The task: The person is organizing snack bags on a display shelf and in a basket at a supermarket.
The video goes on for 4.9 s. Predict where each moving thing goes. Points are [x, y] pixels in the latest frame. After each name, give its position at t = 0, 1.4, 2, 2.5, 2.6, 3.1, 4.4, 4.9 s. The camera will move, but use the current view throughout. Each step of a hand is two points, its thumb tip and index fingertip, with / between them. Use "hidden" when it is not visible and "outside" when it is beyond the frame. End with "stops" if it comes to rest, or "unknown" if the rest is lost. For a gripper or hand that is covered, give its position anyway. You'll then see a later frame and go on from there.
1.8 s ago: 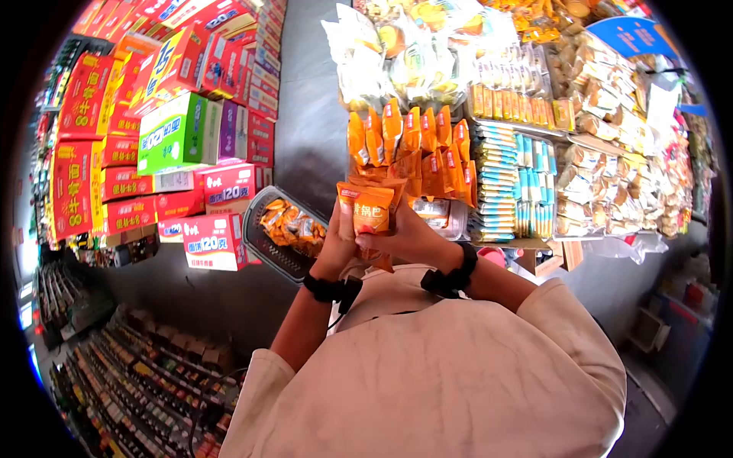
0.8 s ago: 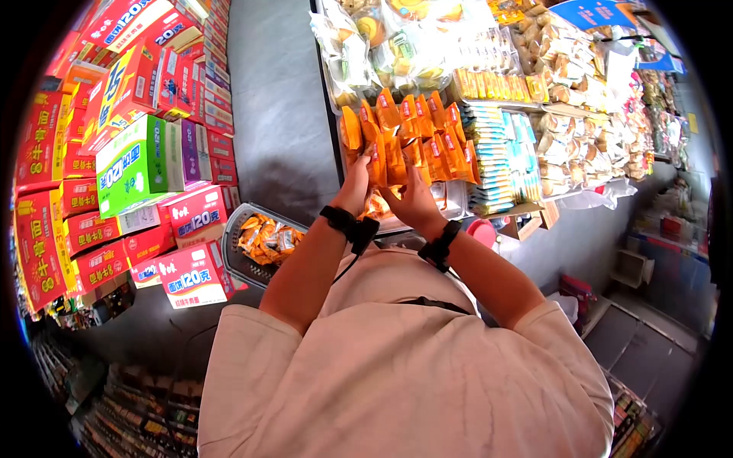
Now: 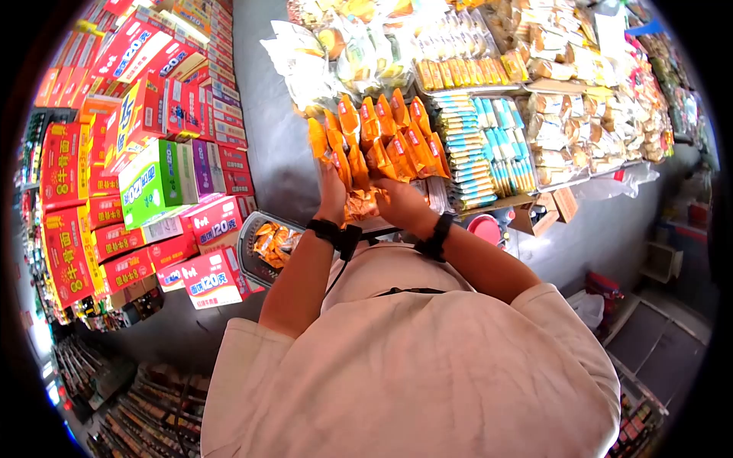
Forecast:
orange snack bag: hidden hidden hidden hidden hidden hidden [240, 293] [230, 322]
left hand: [334, 157]/[351, 148] [345, 159]/[341, 150] [298, 214]/[313, 202] [263, 316]/[266, 315] [255, 328]/[258, 328] [268, 342]/[269, 339] [229, 298]/[237, 282] [230, 329]/[219, 309]
right hand: [376, 194]/[375, 177] [398, 215]/[407, 216] [382, 255]/[383, 253] [328, 303]/[330, 301] [316, 309]/[317, 307] [295, 285]/[297, 284] [229, 294]/[228, 287] [222, 342]/[215, 314]

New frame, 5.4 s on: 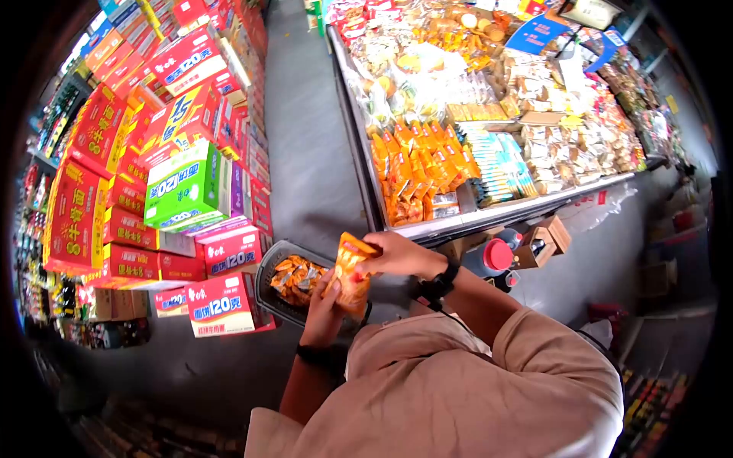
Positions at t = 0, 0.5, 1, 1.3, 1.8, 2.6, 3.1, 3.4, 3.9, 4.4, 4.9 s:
orange snack bag: [353, 273] [418, 211] [396, 171] [387, 165] [387, 172] stops
left hand: [333, 284]/[334, 269] [390, 210]/[402, 211] [379, 183]/[378, 179] [377, 169]/[382, 165] [392, 187]/[380, 171] [403, 185]/[387, 165] [397, 225]/[386, 217] [409, 253]/[402, 247] [364, 313]/[361, 307] [302, 336]/[303, 331] [317, 312]/[318, 312]
right hand: [357, 271]/[360, 259] [440, 203]/[426, 195] [401, 170]/[404, 164] [378, 166]/[395, 157] [384, 170]/[392, 168] [383, 177]/[391, 178] [448, 215]/[447, 215] [454, 233]/[450, 232] [404, 304]/[400, 305] [338, 320]/[337, 320] [326, 295]/[329, 295]

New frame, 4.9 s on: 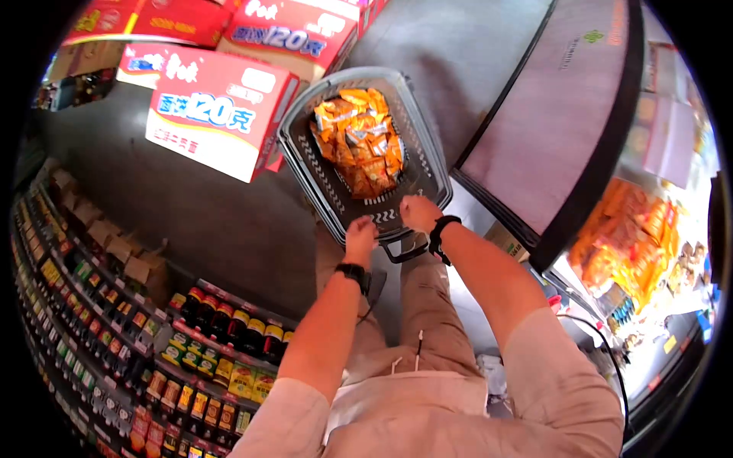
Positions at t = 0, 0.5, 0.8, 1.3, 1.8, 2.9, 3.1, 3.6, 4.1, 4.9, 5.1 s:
orange snack bag: hidden hidden [329, 145] [346, 157] [453, 309] [602, 373] [627, 348] [620, 327] [622, 332] [616, 341] [606, 339]
orange snack bag: hidden hidden [336, 115] [396, 168] [531, 315] [635, 365] [647, 346] [642, 333] [628, 321] [638, 368] [642, 373]
left hand: [371, 220]/[370, 215] [337, 143]/[332, 143] [334, 148]/[330, 153] [349, 172]/[355, 177] [423, 303]/[438, 281] [609, 375]/[606, 363] [637, 347]/[631, 336] [631, 322]/[620, 320] [634, 322]/[623, 325] [627, 334]/[619, 331] [614, 335]/[609, 327]
right hand: [402, 206]/[404, 207] [334, 120]/[337, 100] [346, 117]/[347, 111] [404, 173]/[407, 170] [531, 309]/[528, 296] [629, 364]/[624, 359] [637, 349]/[632, 346] [633, 335]/[626, 337] [617, 324]/[604, 328] [631, 363]/[633, 360] [635, 369]/[637, 366]

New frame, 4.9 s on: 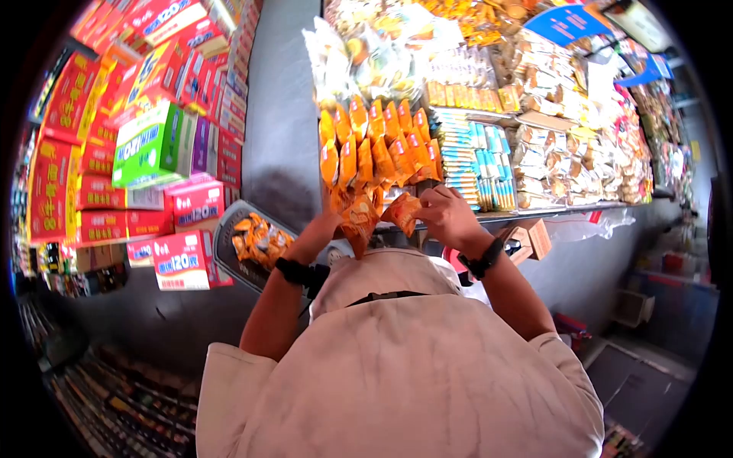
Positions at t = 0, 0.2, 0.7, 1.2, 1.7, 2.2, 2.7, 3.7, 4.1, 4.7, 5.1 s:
orange snack bag: [359, 222] [351, 230] [380, 216] [398, 204] [401, 202] [362, 207] [350, 224] [340, 228] [332, 233] [317, 239] [351, 215]
orange snack bag: [402, 213] [401, 211] [410, 203] [419, 201] [424, 195] [430, 190] [416, 198] [422, 187] [394, 199] [409, 189] [412, 189]
left hand: [345, 210]/[357, 214] [335, 223]/[347, 222] [366, 200]/[374, 201] [390, 177]/[398, 185] [401, 185]/[403, 189] [350, 216]/[351, 194] [337, 236]/[336, 214] [328, 237]/[329, 216] [319, 244]/[321, 223] [307, 250]/[305, 228] [338, 227]/[337, 203]
right hand: [427, 217]/[420, 212] [433, 215]/[423, 211] [433, 196]/[427, 195] [421, 194]/[418, 192] [419, 195]/[417, 188] [439, 191]/[433, 184] [429, 199]/[425, 195] [413, 213]/[414, 210] [405, 225]/[413, 224] [394, 219]/[393, 211] [414, 211]/[407, 189]

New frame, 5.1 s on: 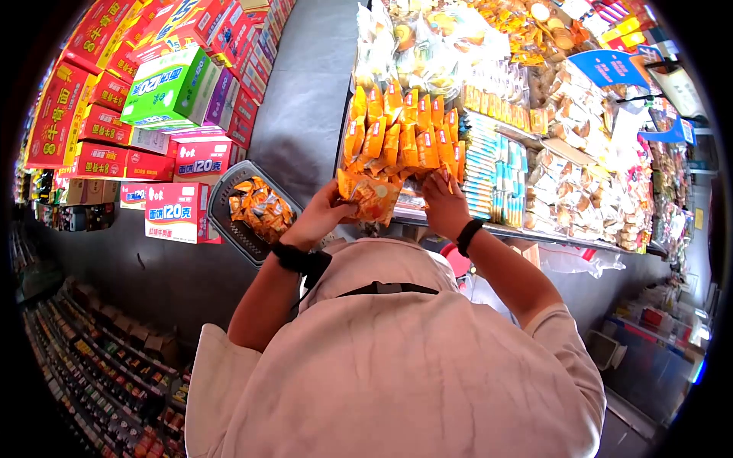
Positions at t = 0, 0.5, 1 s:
left hand: [355, 204]/[358, 180] [370, 195]/[373, 171] [360, 196]/[364, 173]

